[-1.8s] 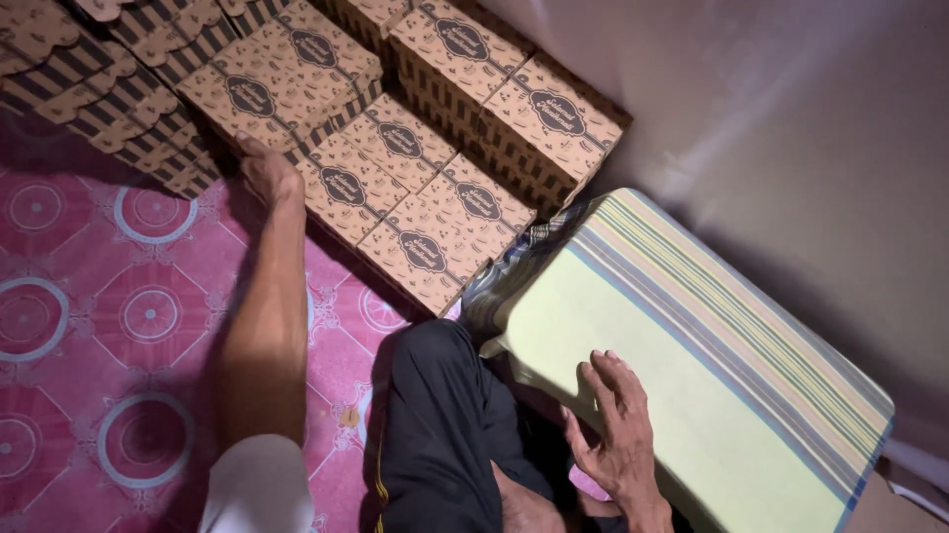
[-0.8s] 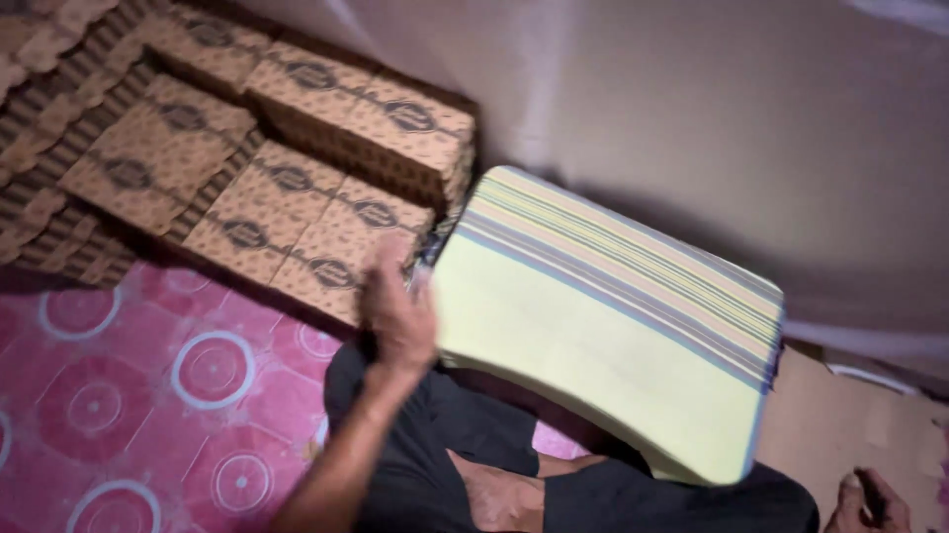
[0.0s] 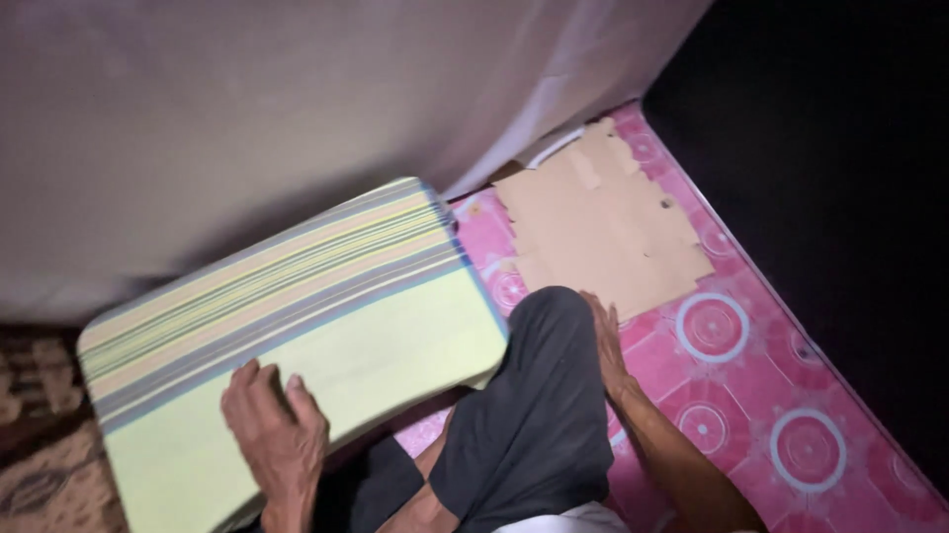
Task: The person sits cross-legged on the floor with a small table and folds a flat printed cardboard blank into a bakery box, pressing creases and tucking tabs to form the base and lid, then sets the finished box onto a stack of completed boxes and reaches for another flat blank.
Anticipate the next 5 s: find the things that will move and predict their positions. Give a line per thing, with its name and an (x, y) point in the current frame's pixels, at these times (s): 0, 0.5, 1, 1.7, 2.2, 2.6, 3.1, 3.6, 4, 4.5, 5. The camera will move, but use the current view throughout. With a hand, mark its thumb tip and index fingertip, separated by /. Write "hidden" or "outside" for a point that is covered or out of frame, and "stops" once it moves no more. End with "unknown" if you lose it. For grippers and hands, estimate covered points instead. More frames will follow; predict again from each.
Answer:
printed brown cardboard box blank: (601, 225) (590, 226) (591, 232) (346, 346) (239, 326) (244, 330) (242, 337) (212, 364) (220, 378) (225, 379) (228, 387)
left hand: (295, 384)/(275, 371) (279, 390)/(259, 375) (277, 397)/(258, 386) (313, 411)/(298, 356) (113, 428)/(116, 416) (117, 421)/(124, 410) (129, 430)/(128, 407) outside/(22, 429) outside/(76, 379) (109, 395)/(127, 387) (226, 345)/(211, 367)
right hand: (564, 332)/(574, 296) (571, 317)/(572, 319) (676, 241)/(671, 236) (312, 311)/(311, 292) (424, 163)/(431, 157) (387, 199)/(394, 169) (359, 149)/(343, 158) (369, 229)/(352, 182) (385, 251)/(368, 231) (368, 276)/(355, 267) (372, 290)/(357, 280)

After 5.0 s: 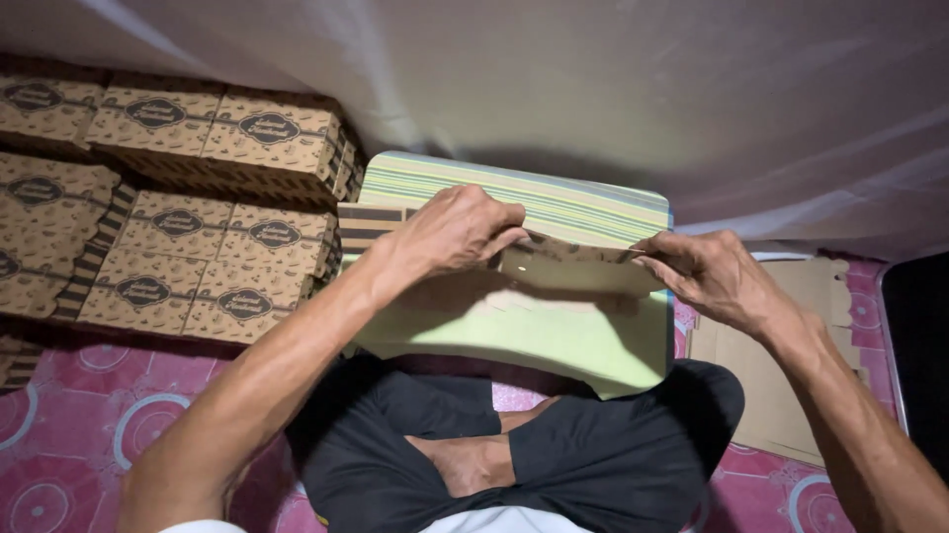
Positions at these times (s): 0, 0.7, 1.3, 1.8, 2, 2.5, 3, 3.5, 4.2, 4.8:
printed brown cardboard box blank: (507, 258) (507, 256) (503, 270) (495, 271) (495, 271) (502, 279) stops
left hand: (522, 231)/(497, 238) (501, 244)/(490, 234) (482, 275)/(481, 265) (466, 287)/(462, 249) (391, 257)/(392, 230) (394, 273)/(413, 252) (402, 308)/(423, 289) (454, 318)/(445, 278) (475, 322)/(456, 272) (475, 319)/(458, 271)
right hand: (647, 267)/(636, 254) (649, 263)/(628, 229) (589, 300)/(540, 280) (582, 304)/(532, 287) (583, 307)/(533, 287) (575, 345)/(523, 326) (543, 356)/(518, 342) (548, 357)/(511, 346) (626, 354)/(595, 327) (564, 308)/(576, 264)

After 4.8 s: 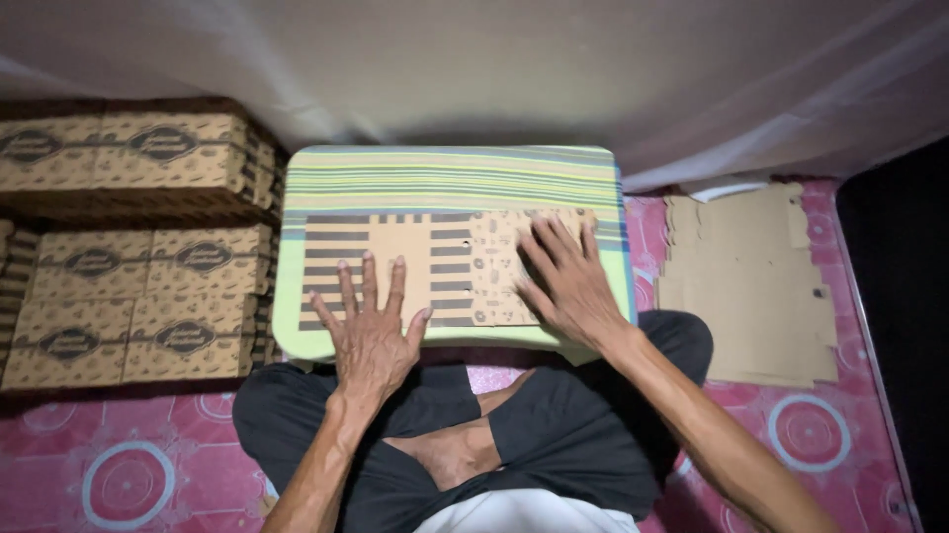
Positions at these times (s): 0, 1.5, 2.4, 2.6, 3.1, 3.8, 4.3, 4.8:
left hand: (427, 313)/(400, 265) (421, 315)/(401, 265) (464, 328)/(459, 296) (467, 320)/(458, 308) (442, 303)/(444, 292) (444, 325)/(446, 320) (427, 306)/(434, 300) (425, 342)/(432, 328)
right hand: (516, 284)/(521, 237) (551, 221)/(564, 227) (474, 271)/(466, 237) (471, 274)/(467, 238) (473, 275)/(458, 246) (465, 289)/(448, 249) (463, 293)/(440, 255) (461, 286)/(454, 243)

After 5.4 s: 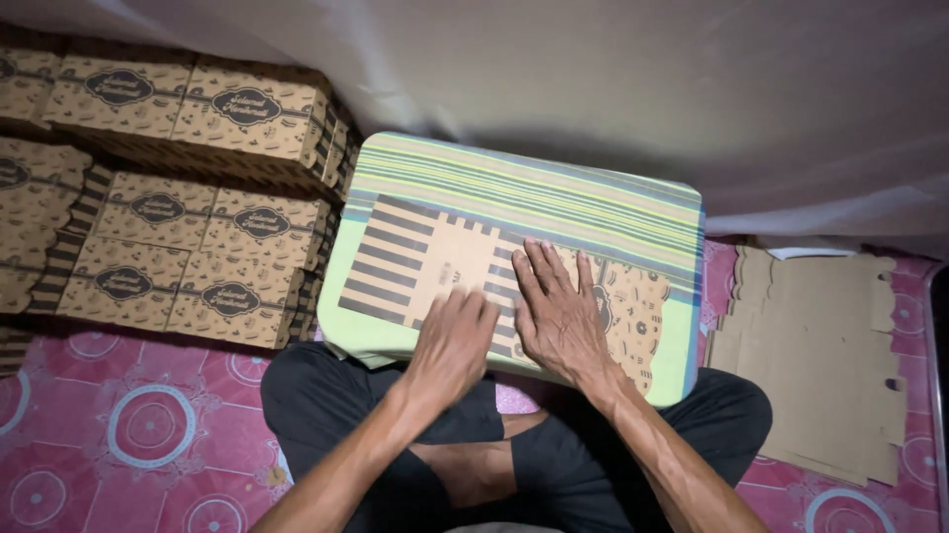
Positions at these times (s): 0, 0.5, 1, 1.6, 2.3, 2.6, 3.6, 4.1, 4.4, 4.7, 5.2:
left hand: (476, 335)/(489, 318) (529, 358)/(507, 307) (498, 336)/(488, 312) (464, 306)/(472, 294) (379, 278)/(382, 272) (525, 345)/(513, 315) (504, 232)/(511, 237) (530, 245)/(534, 226) (413, 186)/(422, 187) (465, 216)/(477, 200) (413, 216)/(420, 189)
right hand: (517, 298)/(514, 253) (490, 352)/(502, 263) (488, 345)/(501, 260) (488, 345)/(499, 260) (485, 344)/(513, 250) (493, 351)/(512, 254) (488, 354)/(520, 256) stops

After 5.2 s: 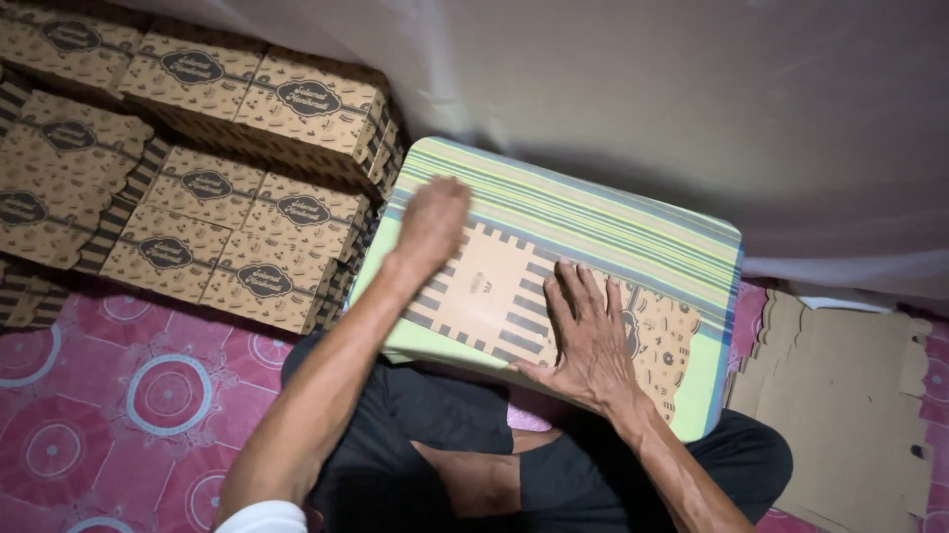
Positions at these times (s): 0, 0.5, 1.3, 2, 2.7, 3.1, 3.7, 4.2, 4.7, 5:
left hand: (453, 225)/(463, 200) (521, 272)/(537, 260) (414, 242)/(410, 252) (426, 291)/(430, 301) (523, 348)/(535, 353) (399, 304)/(401, 285) (409, 309)/(410, 301) (422, 312)/(425, 297) (485, 278)/(491, 293) (516, 350)/(522, 325)
right hand: (512, 366)/(547, 281) (516, 348)/(547, 279) (501, 350)/(519, 282) (521, 324)/(523, 282) (551, 307)/(553, 271) (550, 306)/(549, 280) (551, 304)/(551, 279) (557, 302)/(551, 283) (581, 300)/(563, 281) (576, 299)/(559, 273)

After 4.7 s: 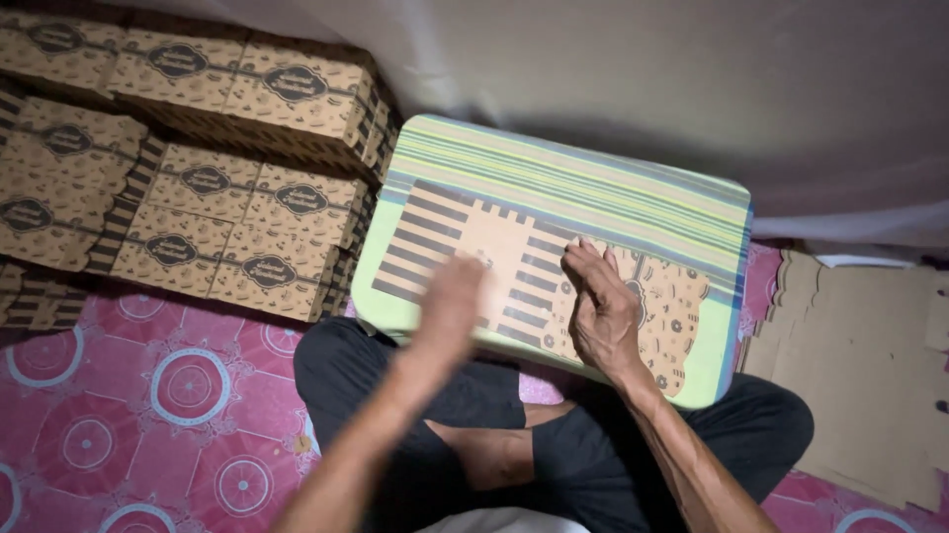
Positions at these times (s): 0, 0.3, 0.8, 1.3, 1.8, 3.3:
left hand: (480, 256)/(487, 271) (516, 328)/(520, 302) (518, 289)/(521, 291) (507, 326)/(509, 330) (522, 273)/(525, 275) (442, 296)/(456, 291)
right hand: (578, 273)/(559, 255) (573, 273)/(555, 247) (540, 285)/(543, 256) (546, 282)/(547, 246) (553, 288)/(555, 244) (526, 295)/(524, 248)

